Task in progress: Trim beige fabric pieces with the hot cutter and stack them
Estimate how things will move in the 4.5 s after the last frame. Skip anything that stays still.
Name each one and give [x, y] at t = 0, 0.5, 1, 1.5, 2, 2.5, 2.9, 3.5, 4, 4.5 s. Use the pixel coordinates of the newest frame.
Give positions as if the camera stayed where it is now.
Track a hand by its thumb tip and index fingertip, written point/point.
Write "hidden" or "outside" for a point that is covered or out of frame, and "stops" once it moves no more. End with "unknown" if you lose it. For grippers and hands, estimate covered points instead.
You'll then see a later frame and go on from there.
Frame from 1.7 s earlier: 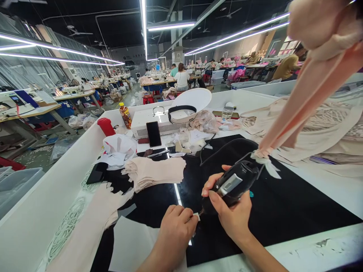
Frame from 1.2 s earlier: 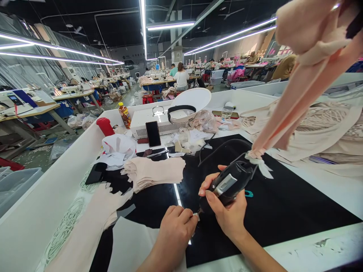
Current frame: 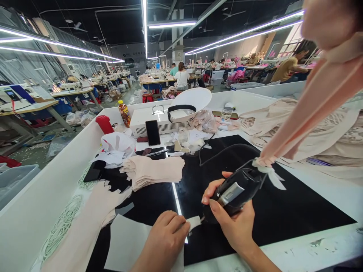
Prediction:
black handheld hot cutter: [235, 193] [238, 188] [222, 189] [231, 188] [231, 194] [232, 191] [230, 191] [216, 191] [226, 201] [228, 203]
left hand: [185, 224]/[191, 225] [187, 227]/[191, 226] [188, 226]/[191, 225] [187, 226]/[191, 226] [185, 229]/[190, 229] [185, 232]/[189, 232] [184, 232]/[190, 230] stops
right hand: [207, 196]/[222, 177] [209, 190]/[224, 173] [198, 192]/[210, 174] [205, 191]/[218, 173] [204, 197]/[217, 177] [206, 194]/[221, 176] [204, 193]/[221, 177] [190, 195]/[205, 177] [201, 203]/[214, 181] [202, 205]/[215, 184]

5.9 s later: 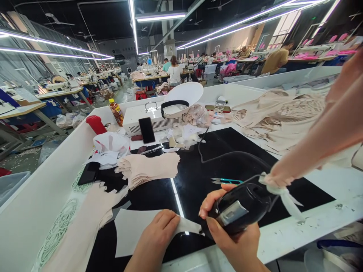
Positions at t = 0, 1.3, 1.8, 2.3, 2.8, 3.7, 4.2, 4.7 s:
black handheld hot cutter: [239, 209] [244, 204] [217, 193] [209, 188] [210, 193] [207, 191] [204, 187] [199, 185]
left hand: [171, 224]/[180, 219] outside/[193, 224] outside/[191, 224] [203, 271]/[190, 227] outside/[188, 229] [186, 265]/[183, 229] stops
right hand: [203, 208]/[222, 190] [210, 205]/[224, 186] [191, 196]/[205, 178] [185, 192]/[200, 176] [184, 198]/[200, 179] [181, 198]/[196, 181] [179, 193]/[194, 176] [174, 193]/[189, 173]

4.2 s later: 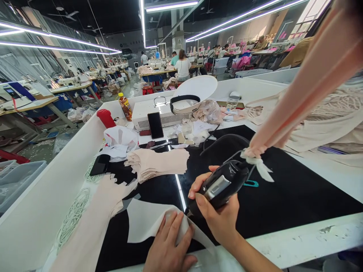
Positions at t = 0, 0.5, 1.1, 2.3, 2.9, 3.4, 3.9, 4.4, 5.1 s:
black handheld hot cutter: [221, 185] [215, 183] [219, 184] [222, 182] [244, 189] [255, 196] [246, 191] [247, 193] [237, 181]
beige fabric piece: [160, 221] [160, 221] [160, 220] [160, 221] [162, 225] [170, 234] [167, 234] stops
left hand: [192, 257]/[193, 225] [192, 258]/[192, 226] [194, 257]/[192, 227] [192, 258]/[192, 226] [148, 234]/[170, 222] [171, 228]/[174, 220] [202, 235]/[207, 230] [196, 230]/[199, 222] [190, 232]/[198, 221]
right hand: [192, 190]/[209, 173] [186, 190]/[204, 170] [190, 189]/[208, 171] [192, 188]/[210, 169] [213, 195]/[226, 172] [224, 203]/[235, 178] [215, 195]/[229, 173] [214, 198]/[228, 176] [210, 188]/[224, 169]

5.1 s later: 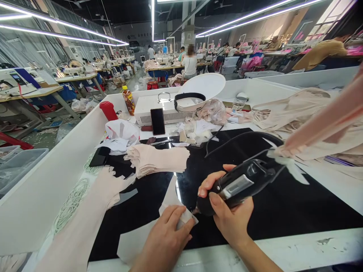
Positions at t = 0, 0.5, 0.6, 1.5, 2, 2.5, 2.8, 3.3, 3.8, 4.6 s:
black handheld hot cutter: [238, 184] [233, 186] [231, 186] [228, 186] [228, 182] [219, 180] [221, 177] [212, 175] [229, 193] [229, 193]
beige fabric piece: [160, 227] [159, 225] [159, 226] [159, 223] [159, 223] [158, 223] [159, 223] [159, 223] [182, 239] [182, 241]
left hand: [184, 230]/[193, 219] [183, 231]/[193, 219] [182, 231]/[193, 218] [189, 229]/[189, 217] [185, 227]/[188, 214] [181, 228]/[188, 213] [179, 228]/[188, 213] [180, 233]/[190, 215] [187, 235]/[187, 217] [182, 231]/[186, 217]
right hand: [209, 189]/[225, 171] [203, 188]/[220, 170] [201, 189]/[219, 171] [197, 189]/[217, 179] [197, 184]/[215, 173] [192, 185]/[210, 172] [193, 180]/[211, 167] [188, 178]/[202, 172] [198, 194]/[216, 177] [196, 192]/[216, 178]

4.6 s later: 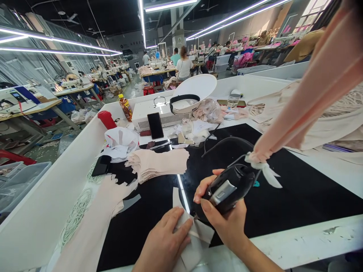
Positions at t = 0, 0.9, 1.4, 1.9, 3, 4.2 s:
black handheld hot cutter: [227, 190] [217, 183] [213, 180] [213, 180] [214, 182] [203, 174]
beige fabric piece: [188, 243] [190, 242] [189, 242] [190, 242] [191, 239] [189, 235]
left hand: [188, 233]/[191, 219] [187, 233]/[192, 220] [187, 232]/[191, 220] [183, 218]/[188, 212] [178, 221]/[183, 216] [175, 219]/[182, 214]
right hand: [196, 193]/[213, 177] [191, 187]/[207, 171] [188, 183]/[204, 168] [187, 185]/[202, 169] [188, 186]/[203, 170] [179, 180]/[193, 164]

